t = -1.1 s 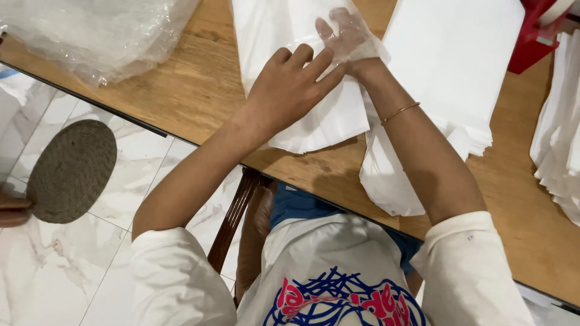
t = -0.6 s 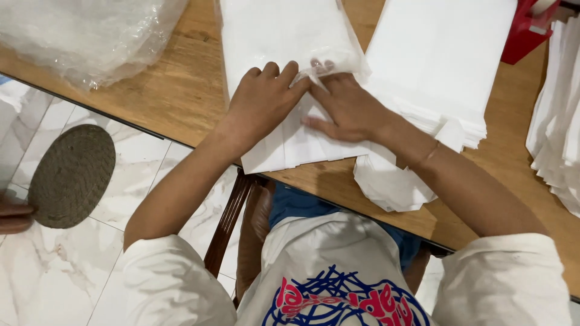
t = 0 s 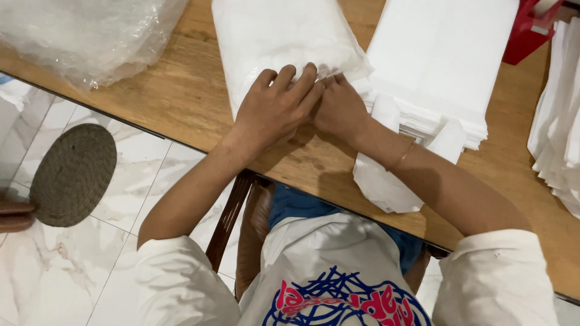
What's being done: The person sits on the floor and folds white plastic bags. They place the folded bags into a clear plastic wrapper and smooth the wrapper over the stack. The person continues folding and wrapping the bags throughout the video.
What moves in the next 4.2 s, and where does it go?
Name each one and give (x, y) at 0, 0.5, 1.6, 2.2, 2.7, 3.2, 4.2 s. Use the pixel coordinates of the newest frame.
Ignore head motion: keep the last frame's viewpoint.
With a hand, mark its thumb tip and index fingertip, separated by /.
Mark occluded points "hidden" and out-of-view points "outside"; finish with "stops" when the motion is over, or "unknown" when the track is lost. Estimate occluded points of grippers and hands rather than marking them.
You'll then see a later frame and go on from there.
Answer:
folded white bags: (285, 63) (284, 47) (296, 39) stops
white bag with loop handles: (438, 62) (438, 62) (438, 62) (438, 62) (442, 73) (449, 72) (483, 46)
left hand: (304, 90)/(311, 81) (288, 101)/(300, 86) (453, 117)/(459, 76) (407, 93)/(396, 64) (402, 80)/(398, 67) (384, 91)/(409, 73) (432, 45)/(449, 47)
right hand: (308, 107)/(304, 89) (282, 93)/(289, 55) (498, 103)/(501, 93) (471, 119)/(481, 108) (476, 119)/(482, 111) (496, 117)/(502, 109) (542, 89)/(548, 80)

